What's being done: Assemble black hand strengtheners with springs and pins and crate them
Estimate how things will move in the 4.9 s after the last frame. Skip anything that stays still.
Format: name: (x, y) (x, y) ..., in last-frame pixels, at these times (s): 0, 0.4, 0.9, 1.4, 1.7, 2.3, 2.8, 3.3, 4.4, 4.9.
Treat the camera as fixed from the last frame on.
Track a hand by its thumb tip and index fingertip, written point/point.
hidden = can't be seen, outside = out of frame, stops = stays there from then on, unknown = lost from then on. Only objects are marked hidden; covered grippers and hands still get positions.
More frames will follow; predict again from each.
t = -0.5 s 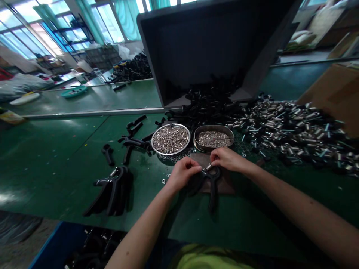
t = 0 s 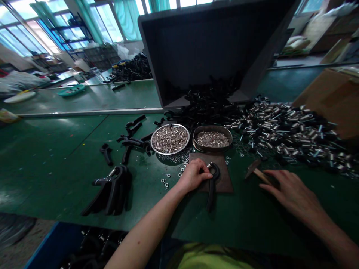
wooden-handled hammer: (278, 187) (271, 181) (249, 167) (245, 180) (245, 182) (247, 182) (267, 187) (276, 190) stops
metal tweezers: hidden hidden hidden hidden hidden hidden hidden (213, 135) (226, 167) (236, 164)
left hand: (212, 175)/(208, 175) (212, 175)/(208, 176) (212, 176)/(209, 175) (213, 177)/(207, 177) (212, 176)/(207, 177) (210, 177)/(209, 175) (202, 170)/(200, 172) (201, 174)/(200, 177) stops
right hand: (261, 183)/(262, 176) (269, 177)/(261, 170) (246, 170)/(236, 156) (244, 176)/(235, 168) (245, 180)/(236, 170) (248, 181)/(238, 171) (265, 191)/(259, 177) (212, 138)/(210, 140) (215, 168)/(216, 169) (226, 163)/(228, 161)

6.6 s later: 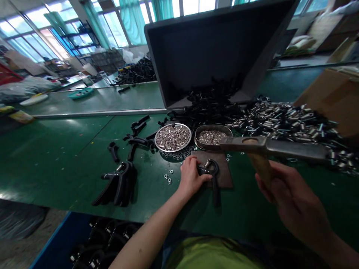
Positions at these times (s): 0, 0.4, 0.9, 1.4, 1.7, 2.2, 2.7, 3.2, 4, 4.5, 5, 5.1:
black hand strengthener: (210, 174) (210, 174) (197, 169) (116, 179) (111, 178) stops
wooden-handled hammer: (262, 168) (238, 182) (240, 169) (266, 175) (282, 179) stops
black slotted strengthener handle: hidden hidden hidden hidden (222, 120) (212, 144) (165, 159) (175, 173) (179, 171) (195, 177) (200, 180) (202, 187)
steel spring with adjuster screw: hidden hidden hidden hidden hidden hidden hidden (260, 130) (252, 144) (218, 175) (219, 167) (221, 164)
left hand: (209, 176)/(201, 165) (204, 179)/(199, 176) (190, 173)/(187, 172) (106, 177)/(104, 177) (134, 166)/(131, 163) (203, 164)/(199, 147) (172, 162)/(170, 158) (168, 175)/(173, 173) (196, 172)/(192, 168) (214, 178)/(211, 174) (210, 181)/(208, 179) (213, 180)/(209, 180)
right hand: (260, 178)/(249, 165) (239, 180)/(228, 172) (241, 173)/(233, 163) unknown

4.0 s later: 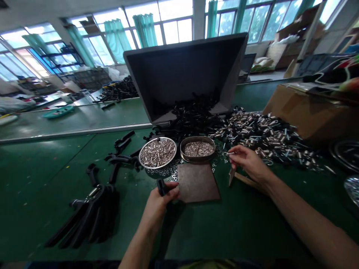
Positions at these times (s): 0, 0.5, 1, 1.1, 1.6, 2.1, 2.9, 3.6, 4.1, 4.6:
black slotted strengthener handle: (163, 189) (178, 194) (185, 196) (188, 204) (198, 200) (188, 195) (190, 193) (188, 198) (184, 191) (179, 187)
steel spring with adjuster screw: (230, 153) (200, 189) (202, 179) (203, 177) (201, 182) (193, 182) (197, 182) (181, 179) (174, 179) (173, 176)
small black adjusting knob: hidden hidden hidden hidden hidden hidden (220, 142) (195, 186) (195, 187) (192, 183)
left hand: (179, 188)/(177, 184) (196, 193)/(194, 189) (195, 195)/(193, 193) (197, 194)/(195, 195) (212, 202)/(206, 198) (196, 192)/(197, 195) (194, 186)/(197, 199) (182, 181)/(186, 186) (180, 183)/(181, 185) (179, 182)/(180, 184)
right hand: (229, 157)/(228, 153) (199, 192)/(196, 189) (198, 183)/(197, 179) (199, 182)/(198, 177) (199, 185)/(197, 184) (214, 161)/(214, 163) (221, 147)/(218, 147) (195, 189)/(190, 186) (194, 185)/(191, 184) (190, 188)/(190, 181)

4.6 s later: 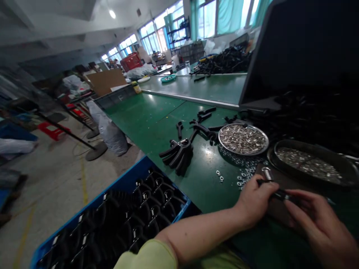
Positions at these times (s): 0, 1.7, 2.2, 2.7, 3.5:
black slotted strengthener handle: (272, 191) (273, 189) (273, 189) (271, 191) (272, 202)
steel spring with adjuster screw: (267, 174) (272, 169) (271, 169) (275, 177) (283, 195)
small black adjusting knob: (292, 199) (302, 201) (300, 199) (282, 201) (273, 211)
left hand: (276, 185)/(273, 189) (272, 184)/(265, 184) (271, 181)/(263, 183) (276, 183)/(270, 185) (284, 222)/(270, 193)
right hand: (287, 202)/(286, 194) (301, 201)/(291, 203) (299, 197)/(292, 200) (285, 167)/(282, 175) (253, 145)/(250, 147)

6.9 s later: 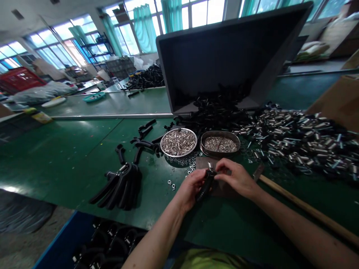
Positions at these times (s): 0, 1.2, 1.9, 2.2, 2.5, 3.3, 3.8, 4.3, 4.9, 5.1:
wooden-handled hammer: (293, 198) (254, 190) (277, 196) (290, 201) stops
black slotted strengthener handle: (205, 185) (213, 186) (214, 178) (228, 186) (231, 192) (221, 202) (220, 210) (217, 205) (217, 209) (216, 200)
steel spring with adjuster screw: (210, 166) hidden (221, 167) (233, 165) (231, 173) (218, 173) (219, 181) (213, 183) (210, 178) (209, 176)
small black adjusting knob: hidden hidden (222, 183) (240, 181) (239, 185) hidden hidden (229, 202) (225, 192) (224, 189)
black hooked strengthener handle: hidden hidden hidden (139, 145) (143, 144) (204, 180) (205, 184) (200, 188) (200, 194) (202, 182)
left hand: (206, 171)/(210, 171) (220, 198)/(211, 179) (229, 190)/(211, 173) (184, 153)/(183, 148) (148, 136)/(145, 137) (228, 201)/(215, 186) (224, 199)/(214, 181) (219, 203)/(203, 168) (218, 211)/(207, 178) (218, 197)/(207, 168)
right hand: (216, 173)/(216, 173) (245, 185)/(234, 179) (253, 192)/(249, 176) (224, 176)/(220, 170) (226, 181)/(224, 179) (222, 180)/(218, 184) (226, 192)/(224, 192) (219, 183)/(215, 195) (207, 194)/(203, 193) (207, 179)/(207, 182)

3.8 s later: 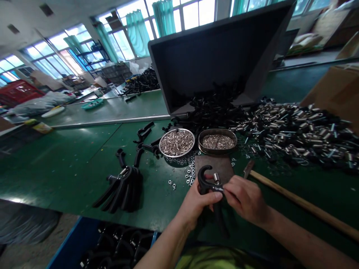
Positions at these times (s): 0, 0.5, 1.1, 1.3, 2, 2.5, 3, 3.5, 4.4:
wooden-handled hammer: (287, 193) (287, 193) (287, 193) (287, 193) (287, 193) (287, 193) (287, 193) (280, 189) (283, 191)
black slotted strengthener handle: (219, 205) (216, 201) (217, 204) (216, 196) (211, 187) (211, 187) (211, 188) (211, 187) (209, 180)
steel spring with adjuster screw: (217, 178) (212, 180) (209, 175) (208, 174) (206, 169) (206, 169) (206, 169) (206, 169) (207, 166)
small black adjusting knob: hidden (228, 197) (224, 188) (223, 185) (219, 176) (219, 176) (219, 176) (218, 176) (217, 169)
black hooked strengthener handle: (203, 181) (199, 185) (199, 192) (201, 180) (196, 182) (196, 182) (198, 176) stops
left hand: (222, 194)/(212, 178) (217, 199)/(200, 166) (217, 206)/(204, 175) (216, 193)/(204, 166) (176, 145)/(178, 145) (189, 165)/(188, 168) (202, 172)/(200, 175) (207, 176)/(205, 176) (202, 182)/(204, 173)
right hand: (223, 187)/(221, 188) (217, 179)/(214, 191) (205, 190)/(202, 190) (205, 177)/(206, 180) (181, 142)/(182, 143) (202, 157)/(200, 159) (199, 164)/(197, 164) (269, 186)/(276, 189) (270, 186)/(265, 178)

